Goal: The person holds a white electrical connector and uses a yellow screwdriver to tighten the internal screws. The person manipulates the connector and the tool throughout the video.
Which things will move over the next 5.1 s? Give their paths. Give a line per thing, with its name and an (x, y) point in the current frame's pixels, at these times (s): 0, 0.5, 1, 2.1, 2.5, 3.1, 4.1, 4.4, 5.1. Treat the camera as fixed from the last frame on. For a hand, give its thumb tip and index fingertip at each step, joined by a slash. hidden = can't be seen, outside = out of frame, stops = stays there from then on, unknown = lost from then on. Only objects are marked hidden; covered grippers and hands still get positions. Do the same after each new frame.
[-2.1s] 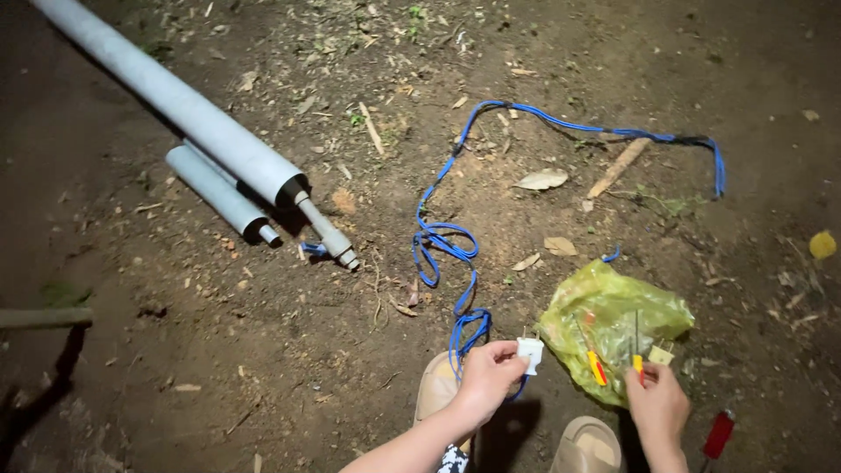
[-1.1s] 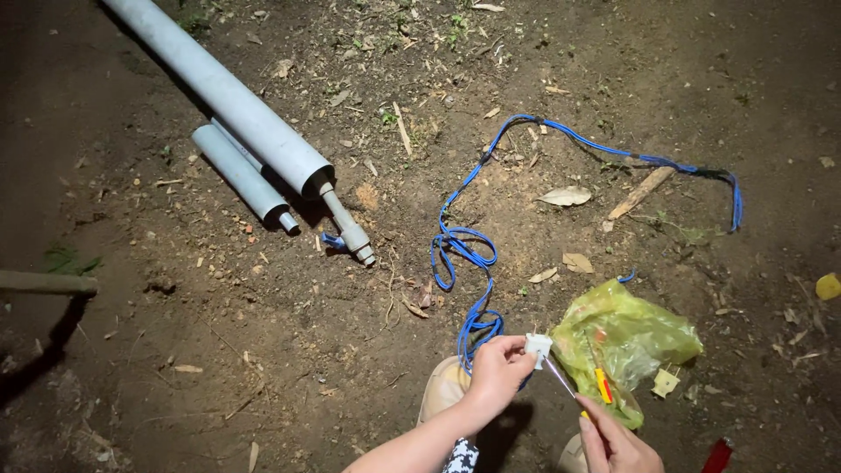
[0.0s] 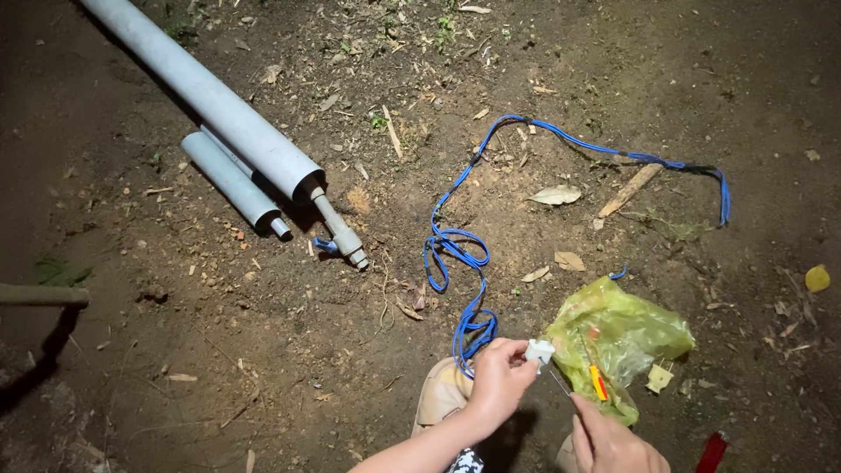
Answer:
yellow and red screwdriver: (569, 394) (563, 384) (562, 379) (551, 385) (554, 390) (581, 434) (579, 437) (558, 395) (580, 414)
right hand: (580, 418)/(578, 392) (567, 427)/(570, 387) (562, 406)/(572, 399) (554, 393)/(552, 392) (557, 395)/(555, 392) (564, 403)/(553, 383) (560, 398)/(548, 380) (561, 407)/(552, 381) (565, 394)/(558, 389)

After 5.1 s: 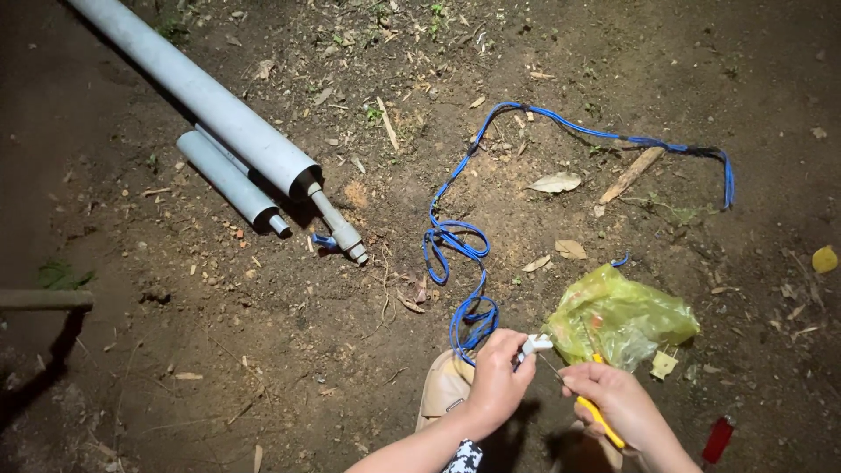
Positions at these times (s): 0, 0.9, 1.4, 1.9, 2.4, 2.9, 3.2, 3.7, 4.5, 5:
white electrical plug with blue cord: (536, 344) (533, 344) (564, 347) (577, 357) (576, 358) (575, 358) (574, 357) (575, 353) (564, 358) (563, 359)
yellow and red screwdriver: (582, 401) (562, 383) (599, 412) (601, 411) (597, 407) (595, 407) (596, 407) (593, 403) (600, 402) (592, 401)
left hand: (530, 355)/(529, 341) (531, 354)/(526, 357) (558, 355)/(556, 342) (573, 365)/(570, 352) (571, 366)/(568, 352) (568, 366)/(567, 354) (568, 365)/(565, 351) (567, 363)/(568, 347) (560, 366)/(559, 355) (562, 367)/(565, 358)
right hand: (567, 381)/(560, 376) (567, 390)/(560, 378) (601, 429)/(593, 395) (601, 425)/(596, 394) (600, 421)/(592, 392) (597, 419)/(590, 391) (597, 420)/(591, 388) (596, 414)/(592, 389) (603, 410)/(590, 388) (592, 410)/(582, 387)

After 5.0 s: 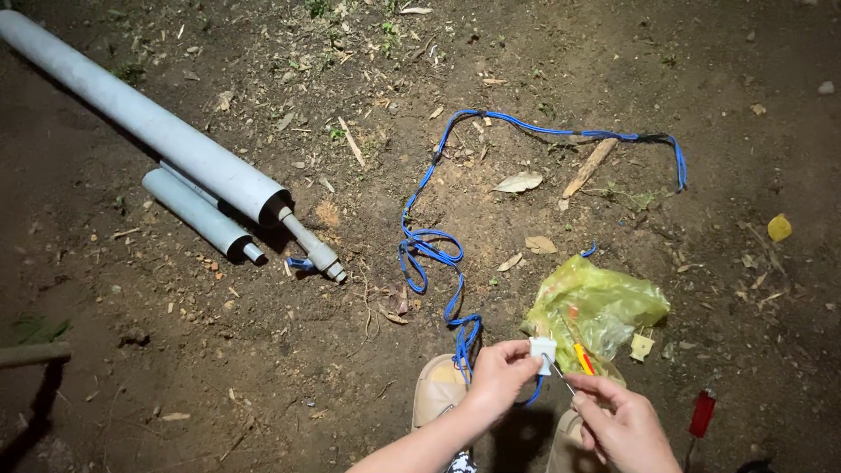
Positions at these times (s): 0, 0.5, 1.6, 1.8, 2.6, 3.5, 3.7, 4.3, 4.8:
white electrical plug with blue cord: (543, 353) (543, 353) (551, 361) (550, 361) (556, 367) (576, 427) (579, 437) (589, 458) (590, 455)
yellow and red screwdriver: (573, 392) (569, 391) (608, 391) (601, 387) (592, 393) (618, 426) (619, 435) (632, 460) (622, 454)
left hand: (542, 361)/(544, 352) (541, 361)/(542, 350) (547, 373)/(550, 353) (546, 372)/(550, 352) (550, 377)/(556, 363) (576, 432)/(571, 424) (581, 440)/(567, 442) (606, 456)/(570, 466) (598, 460)/(609, 457)
right hand: (573, 401)/(563, 379) (572, 400)/(560, 380) (578, 382)/(572, 357) (572, 384)/(568, 355) (558, 383)/(564, 366) (592, 408)/(569, 378) (584, 421)/(563, 382) (592, 465)/(579, 407) (591, 466)/(575, 417)

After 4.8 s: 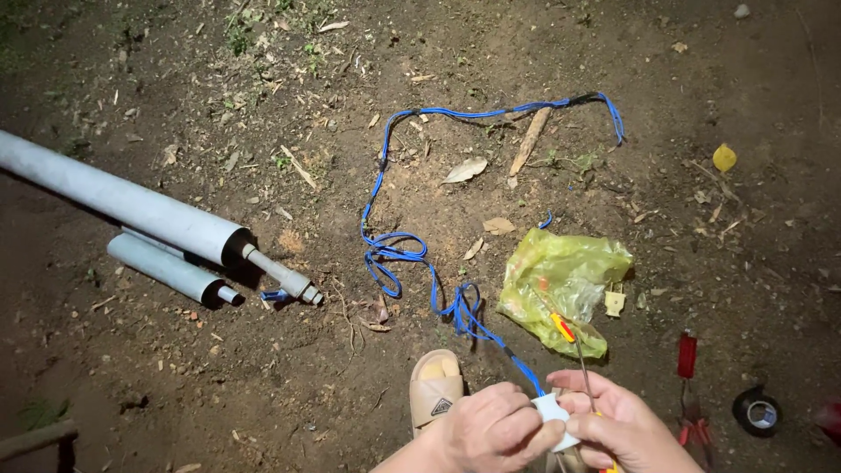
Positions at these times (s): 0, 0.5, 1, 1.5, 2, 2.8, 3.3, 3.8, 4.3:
white electrical plug with blue cord: (556, 422) (550, 397) (543, 388) (539, 385) (536, 382) (513, 349) (513, 338) stops
yellow and red screwdriver: (595, 414) (591, 396) (587, 392) (586, 391) (582, 384) (571, 392) (561, 394) (561, 392) (551, 379)
left hand: (549, 427)/(559, 422) (534, 410)/(548, 393) (538, 400)/(536, 378) (535, 396)/(533, 384) (534, 389)/(536, 383) (512, 354)/(509, 349) (511, 343)/(511, 335) stops
right hand: (567, 432)/(548, 387) (558, 406)/(551, 362) (554, 399)/(554, 351) (550, 396)/(555, 348) (546, 392)/(552, 341) (572, 406)/(574, 348) (559, 401)/(549, 364) stops

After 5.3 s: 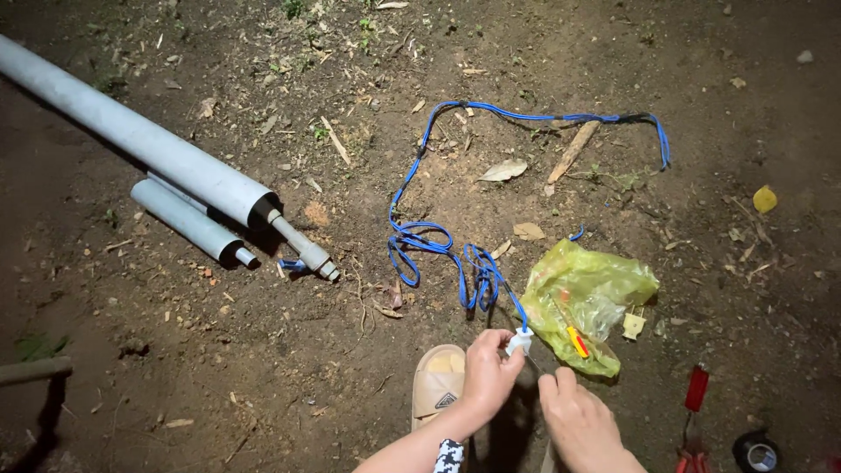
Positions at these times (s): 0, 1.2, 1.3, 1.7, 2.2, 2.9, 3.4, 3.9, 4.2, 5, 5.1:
white electrical plug with blue cord: (520, 342) (521, 342) (531, 346) (566, 391) (578, 446) (629, 427) (655, 381) (605, 366) (608, 373) (598, 382) (598, 384)
yellow and red screwdriver: (540, 373) (559, 405) (565, 409) (602, 455) outside outside outside (646, 458) outside outside outside
left hand: (517, 348)/(513, 341) (522, 348)/(517, 337) (528, 351)/(522, 342) (560, 401)/(548, 396) (573, 457)/(558, 459) (624, 446)/(627, 430) (645, 401)/(633, 377) (595, 382)/(587, 364) (595, 386)/(591, 368) (590, 396)/(580, 379) (587, 396)/(579, 381)
right hand: (559, 397)/(553, 397) (548, 386)/(552, 390) (555, 390)/(559, 392) (587, 456)/(598, 442) outside outside outside (646, 466)/(641, 454) outside/(634, 452) outside outside

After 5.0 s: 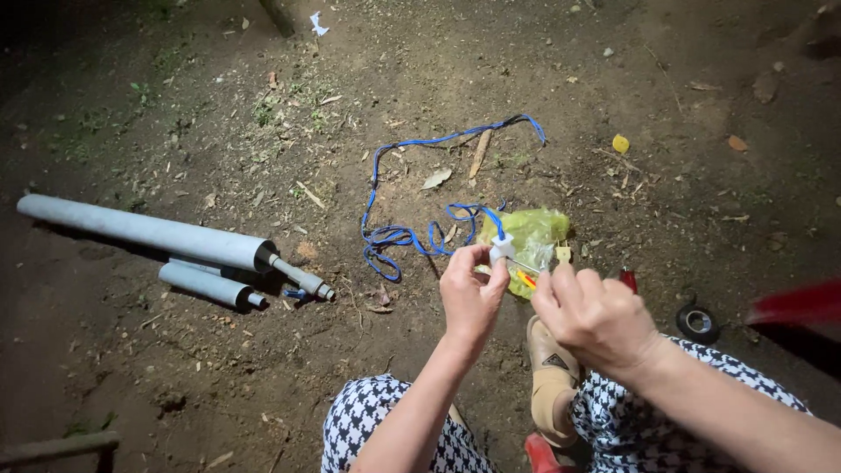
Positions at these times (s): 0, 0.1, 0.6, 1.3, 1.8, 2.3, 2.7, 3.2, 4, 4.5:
white electrical plug with blue cord: (502, 250) (502, 250) (494, 247) (496, 247) (498, 248) (492, 240) (500, 248) (489, 241) (489, 242) (485, 237)
yellow and red screwdriver: (536, 273) (536, 278) (536, 300) (556, 287) (569, 279) (538, 281) (553, 288) (543, 296) (531, 277) (528, 300)
left hand: (501, 261)/(491, 252) (499, 262)/(489, 252) (487, 257)/(482, 246) (491, 260)/(488, 250) (496, 261)/(487, 249) (489, 253)/(479, 242) (495, 260)/(486, 248) (486, 252)/(478, 242) (489, 255)/(479, 243) (483, 251)/(473, 238)
right hand: (549, 281)/(547, 279) (547, 291)/(543, 289) (529, 291)/(527, 288) (561, 296)/(548, 278) (560, 279)/(559, 274) (542, 298)/(530, 264) (544, 284)/(541, 282) (534, 279)/(533, 277) (546, 292)/(536, 284) (525, 282)/(511, 275)

